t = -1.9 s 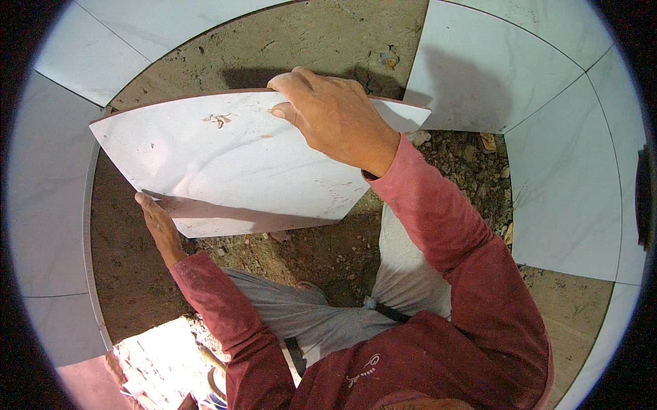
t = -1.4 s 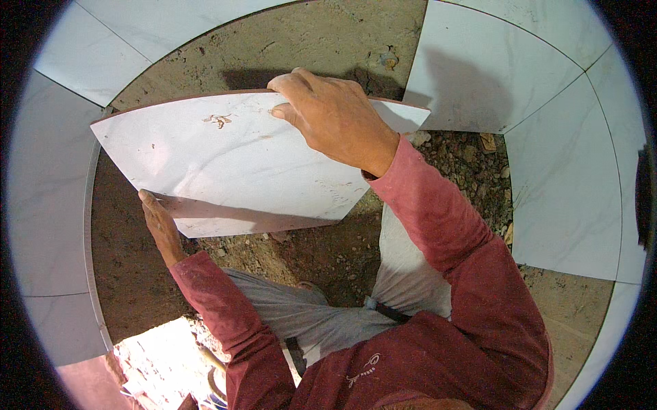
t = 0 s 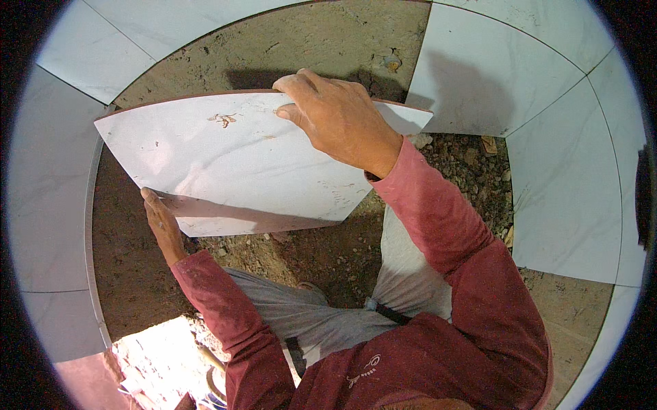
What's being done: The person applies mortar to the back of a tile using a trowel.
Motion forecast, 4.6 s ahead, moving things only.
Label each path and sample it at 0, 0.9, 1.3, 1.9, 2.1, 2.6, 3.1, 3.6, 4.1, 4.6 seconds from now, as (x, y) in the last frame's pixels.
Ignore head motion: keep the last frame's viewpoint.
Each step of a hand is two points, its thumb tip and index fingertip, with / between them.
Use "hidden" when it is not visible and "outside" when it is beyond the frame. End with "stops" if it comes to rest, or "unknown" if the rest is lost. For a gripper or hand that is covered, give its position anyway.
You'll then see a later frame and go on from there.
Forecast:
white marble-look tile with round hole: (266, 172) (249, 171) (245, 168) (243, 168) (243, 168) (242, 167) (258, 169) stops

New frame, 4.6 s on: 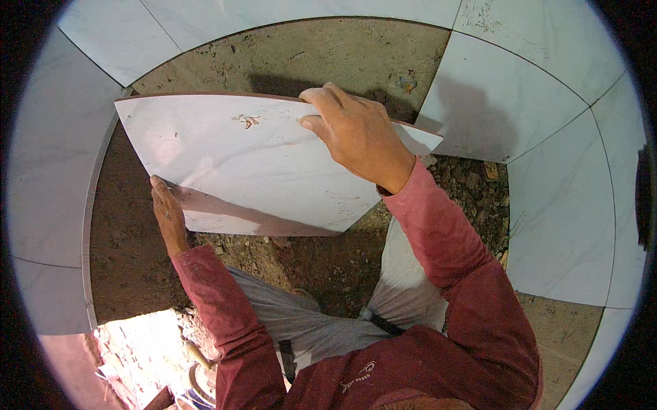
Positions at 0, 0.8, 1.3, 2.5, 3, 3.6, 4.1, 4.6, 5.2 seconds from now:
left hand: (153, 179)/(159, 173) (154, 178)/(171, 184) (155, 178)/(171, 184) (153, 180)/(162, 180) (153, 182)/(163, 180) (153, 181)/(164, 181) (153, 183)/(166, 184) stops
right hand: (306, 123)/(312, 101) (346, 102)/(347, 100) (350, 105)/(342, 96) (343, 117)/(338, 94) (342, 117)/(337, 94) (350, 115)/(346, 96) stops

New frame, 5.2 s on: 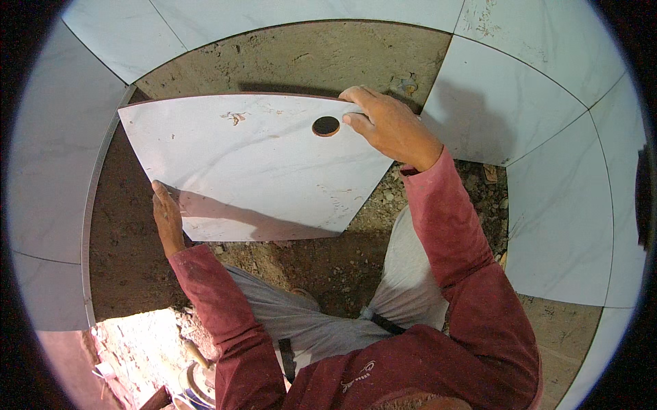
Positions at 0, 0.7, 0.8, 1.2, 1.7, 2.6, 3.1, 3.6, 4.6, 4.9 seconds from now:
white marble-look tile with round hole: (266, 175) (264, 176) (265, 176) (268, 175) (250, 173) (257, 174) (244, 177) (208, 218) (136, 264) (145, 265)
left hand: (153, 182)/(166, 186) (153, 182)/(163, 186) (154, 182)/(163, 186) (154, 181)/(165, 184) (156, 181)/(168, 189) (156, 174)/(172, 186) (146, 186)/(171, 196) (120, 201)/(145, 204) (101, 330)/(104, 306) (114, 339)/(113, 323)
right hand: (350, 116)/(347, 99) (347, 121)/(346, 99) (349, 121)/(347, 99) (352, 118)/(349, 98) (354, 117)/(351, 96) (360, 110)/(357, 91) (353, 112)/(364, 101) (305, 136)/(322, 125) (125, 181)/(126, 161) (119, 196)/(115, 182)

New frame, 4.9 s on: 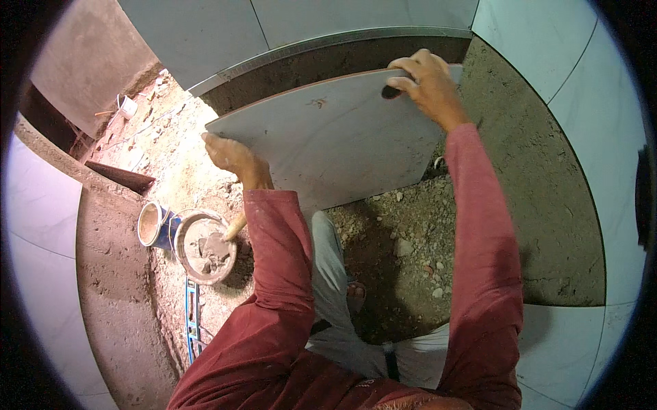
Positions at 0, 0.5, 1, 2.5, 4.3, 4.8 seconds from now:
white marble-look tile with round hole: (339, 146) (335, 134) (334, 128) (345, 128) stops
left hand: (201, 131)/(219, 120) (212, 119)/(226, 106) (219, 112)/(229, 105) (428, 245)/(428, 231) (435, 272)/(426, 252) (434, 272)/(423, 254)
right hand: (393, 80)/(399, 67) (457, 130)/(460, 105) (555, 174)/(555, 159) (447, 291)/(458, 279) (470, 316)/(477, 296) (469, 317)/(476, 296)

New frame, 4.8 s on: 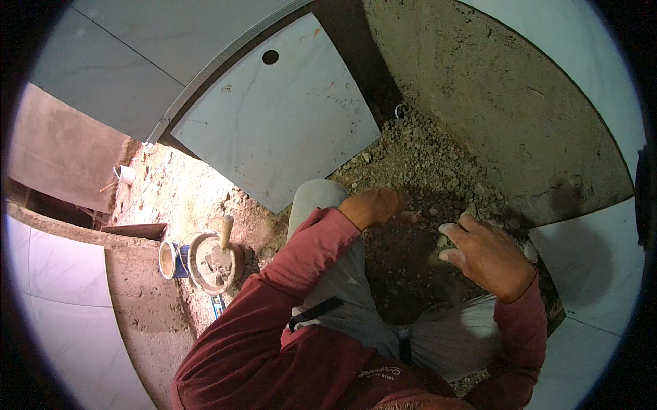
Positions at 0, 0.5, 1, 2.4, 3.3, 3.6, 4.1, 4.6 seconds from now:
right hand: (449, 257)/(451, 230) (448, 258)/(450, 231) (450, 257)/(451, 230) (449, 257)/(449, 230) (449, 258)/(451, 232) (450, 257)/(452, 233) (437, 253)/(453, 249) (441, 254)/(459, 258)

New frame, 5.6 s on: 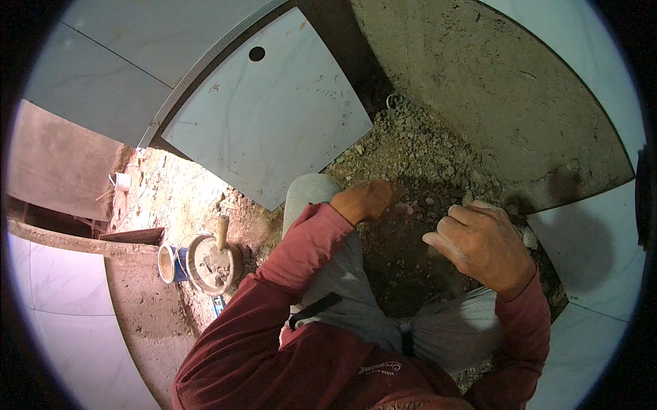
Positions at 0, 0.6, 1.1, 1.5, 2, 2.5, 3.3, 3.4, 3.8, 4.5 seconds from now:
left hand: (410, 212)/(394, 199) (413, 212)/(404, 196) (384, 210)/(397, 198) (368, 210)/(382, 199) (387, 213)/(392, 191) (404, 218)/(397, 198) (371, 216)/(371, 199) (386, 204)/(388, 197) (366, 215)/(372, 197) (365, 209)/(370, 199)
right hand: (432, 242)/(452, 240) (434, 242)/(452, 237) (429, 242)/(438, 238) (429, 233)/(439, 228) (435, 250)/(442, 238) (449, 255)/(457, 237) (408, 234)/(415, 225) (410, 231)/(417, 219) (400, 223)/(405, 210) (410, 232)/(414, 225)

